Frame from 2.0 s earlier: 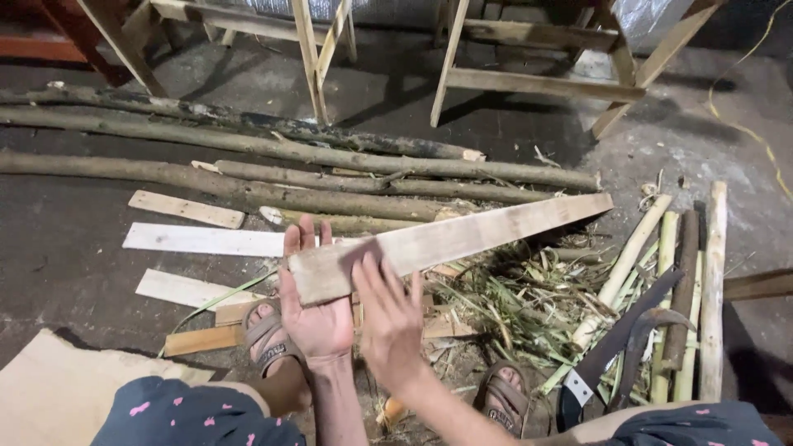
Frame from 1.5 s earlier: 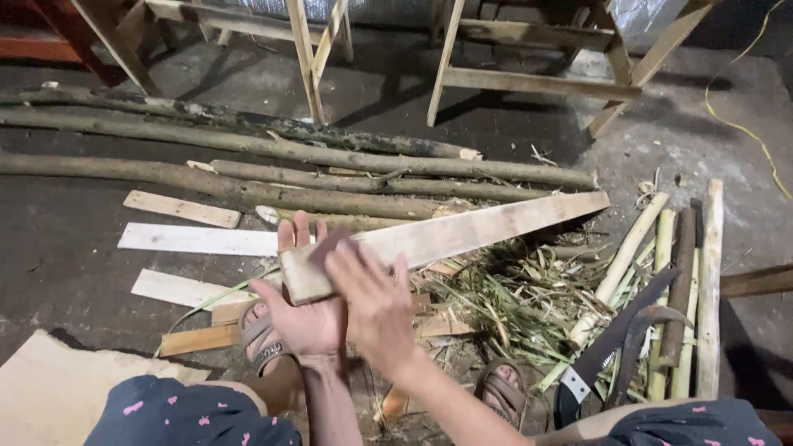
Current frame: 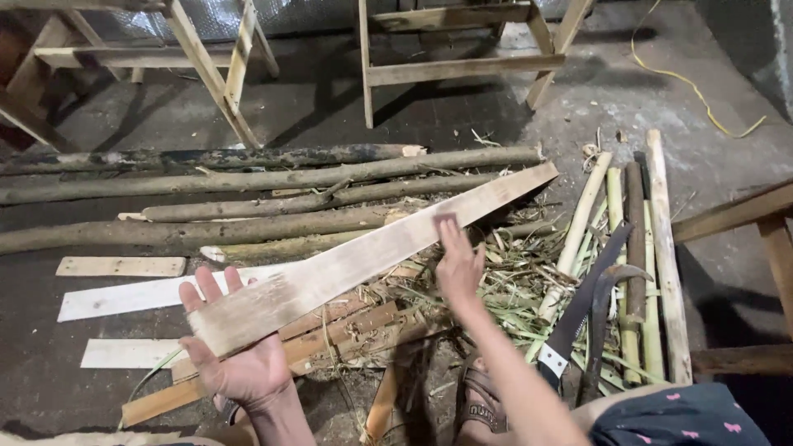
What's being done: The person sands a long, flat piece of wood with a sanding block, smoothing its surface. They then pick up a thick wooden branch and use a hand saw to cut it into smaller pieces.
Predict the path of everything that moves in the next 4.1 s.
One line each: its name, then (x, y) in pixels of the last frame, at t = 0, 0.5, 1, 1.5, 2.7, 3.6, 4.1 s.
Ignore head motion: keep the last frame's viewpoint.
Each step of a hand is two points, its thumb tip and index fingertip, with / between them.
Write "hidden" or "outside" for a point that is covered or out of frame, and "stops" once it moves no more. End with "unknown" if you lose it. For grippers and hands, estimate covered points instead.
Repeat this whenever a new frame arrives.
maroon sanding block: (446, 222) (461, 206) (444, 209) (432, 213) (362, 256) (304, 268) (261, 300)
left hand: (193, 342)/(185, 287) (224, 333)/(183, 290) (221, 331)/(184, 291) (217, 325)/(186, 288) (196, 328)/(184, 283) (185, 330)/(182, 282) (193, 322)/(188, 273)
right hand: (453, 257)/(443, 223) (468, 229)/(451, 200) (454, 230)/(437, 216) (448, 241)/(429, 213) (361, 281)/(359, 257) (320, 295)/(286, 272) (282, 331)/(262, 309)

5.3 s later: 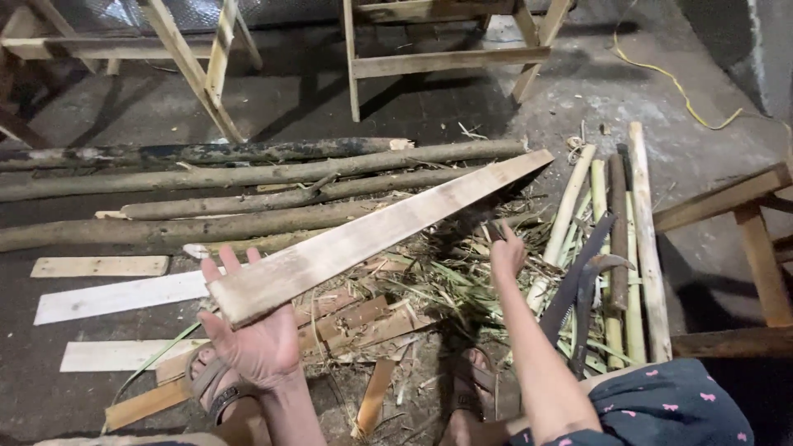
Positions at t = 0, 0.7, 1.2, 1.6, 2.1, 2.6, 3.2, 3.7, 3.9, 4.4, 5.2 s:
long flat pale wooden plank: (390, 225) (430, 217) (420, 220) (415, 220) (411, 224) (405, 235) (423, 233) (404, 218) (400, 199) (380, 224) (286, 312)
maroon sanding block: (493, 232) (470, 260) (466, 266) (462, 269) (459, 269) (423, 252) (428, 260) (411, 250) (405, 235) (416, 242) (319, 316)
left hand: (210, 319)/(208, 260) (247, 288)/(230, 265) (220, 306)/(238, 273) (225, 301)/(236, 275) (233, 311)/(243, 285) (244, 324)/(248, 322) (272, 341)/(276, 333) (236, 332)/(240, 328) (229, 336)/(233, 332) (232, 313)/(233, 314) (247, 331)/(261, 336)
right hand: (499, 244)/(498, 220) (481, 263)/(472, 263) (479, 270)/(473, 272) (474, 272)/(470, 274) (470, 273)/(464, 274) (435, 257)/(427, 254) (439, 263)/(432, 264) (424, 249)/(421, 252) (417, 235)/(413, 236) (430, 240)/(424, 243) (326, 308)/(329, 304)

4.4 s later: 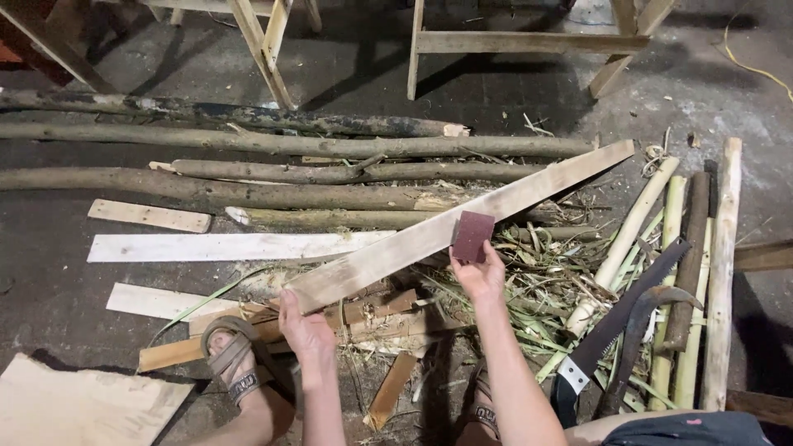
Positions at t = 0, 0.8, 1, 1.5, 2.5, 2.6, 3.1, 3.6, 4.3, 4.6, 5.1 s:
long flat pale wooden plank: (452, 223) (353, 287) (342, 290) (265, 287) (371, 300) stops
maroon sanding block: (472, 237) (363, 298) (357, 321) (377, 317) (431, 292) (425, 289) (402, 286) (432, 246) (526, 277) (506, 280) (475, 284)
left hand: (281, 283)/(280, 282) (291, 300)/(303, 305) (269, 297)/(272, 300) (186, 293)/(189, 304) (353, 274)/(351, 269) (354, 279)/(354, 276) (384, 277)/(381, 270) (406, 245)/(408, 233) (338, 268)/(342, 255) (337, 246)/(340, 233) (395, 183)/(385, 167)
right hand: (488, 238)/(480, 240) (371, 293)/(374, 288) (360, 311)/(363, 306) (374, 310)/(376, 300) (439, 288)/(442, 281) (436, 286)/(440, 279) (410, 292)/(412, 284) (440, 241)/(437, 234) (527, 272)/(520, 264) (515, 274)/(509, 269) (485, 278)/(483, 275)

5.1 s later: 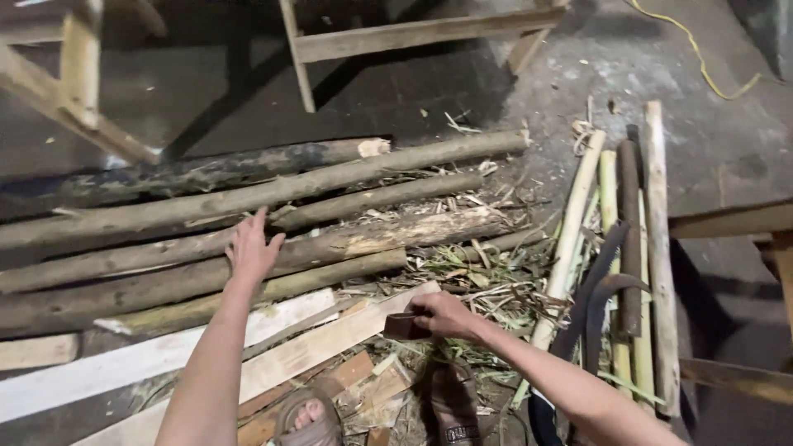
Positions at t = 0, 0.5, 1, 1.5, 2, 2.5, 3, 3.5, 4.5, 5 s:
maroon sanding block: (405, 326) (429, 302) (431, 296) stops
peeled white stick: (660, 254) (660, 254) (660, 254) (646, 233) (653, 239) (633, 224) (553, 211) (472, 251) (409, 268) (399, 266)
bark-covered branch with a side twig: (254, 232) (254, 232) (254, 232) (254, 232) (258, 219) (301, 219) (316, 249) (334, 260) (315, 272) (315, 272)
left hand: (280, 233)/(261, 211) (264, 238)/(246, 220) (272, 231)/(258, 210) (261, 236)/(251, 212) (272, 225)/(261, 208) (295, 200)/(285, 203) (350, 226)/(331, 203) (364, 252)/(345, 241) (251, 318)/(245, 290) (208, 308)/(191, 311)
right hand: (415, 320)/(412, 314) (455, 275)/(453, 275) (627, 301)/(633, 303) (647, 342)/(674, 333) (653, 351)/(672, 356) (617, 281)/(608, 283) (478, 286)/(471, 269) (373, 321)/(360, 325) (455, 252)/(445, 257) (466, 238)/(453, 244)

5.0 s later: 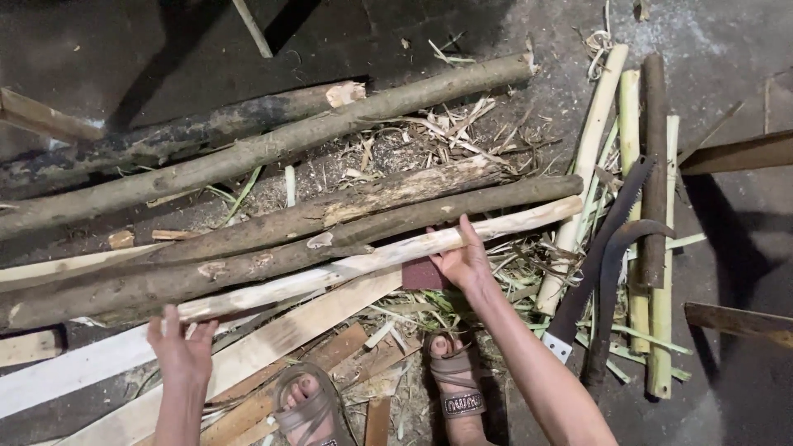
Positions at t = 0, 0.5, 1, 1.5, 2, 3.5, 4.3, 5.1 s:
peeled white stick: (382, 258) (375, 262) (378, 268) (387, 288) (373, 320) (393, 287) (410, 271) (410, 272)
bark-covered branch with a side twig: (297, 254) (302, 257) (308, 258) (331, 266) (345, 286) (365, 267) (352, 261) (346, 237)
left hand: (177, 311)/(162, 311) (148, 284)/(163, 290) (154, 295)/(169, 302) (98, 350)/(105, 354) (71, 392)/(78, 379) (132, 344)/(151, 335) (149, 342)/(161, 335) (176, 337)/(177, 338)
right hand: (463, 217)/(450, 221) (470, 217)/(455, 224) (479, 224)/(458, 229) (543, 241)/(501, 198) (575, 259)/(560, 205) (442, 285)/(454, 243) (485, 235)/(488, 230) (485, 245)/(470, 204)

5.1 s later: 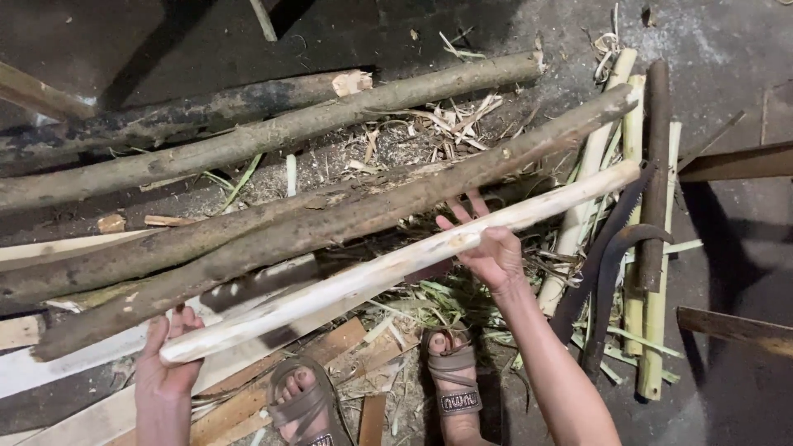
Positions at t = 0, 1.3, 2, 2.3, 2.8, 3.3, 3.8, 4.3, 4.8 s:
peeled white stick: (409, 260) (411, 268) (413, 263) (411, 260) (417, 261) (430, 280) (474, 253) (528, 272) (450, 248)
bark-covered branch with a side twig: (341, 223) (349, 258) (351, 252) (349, 250) (349, 253) (359, 257) (410, 216) (456, 226) (413, 214)
left hand: (159, 319)/(159, 320) (165, 314)/(169, 315) (166, 314)/(170, 316) (163, 317)/(169, 318) (157, 320)/(161, 317) (157, 297)/(162, 278) (188, 278)/(164, 273) (348, 252)/(295, 218) (163, 237)/(190, 236)
right hand: (486, 236)/(472, 194) (495, 243)/(489, 222) (489, 242)/(494, 232) (487, 239)/(493, 234) (502, 237)/(501, 220) (572, 263)/(572, 204) (597, 241)/(573, 233) (581, 261)/(567, 267) (555, 231)/(540, 223)

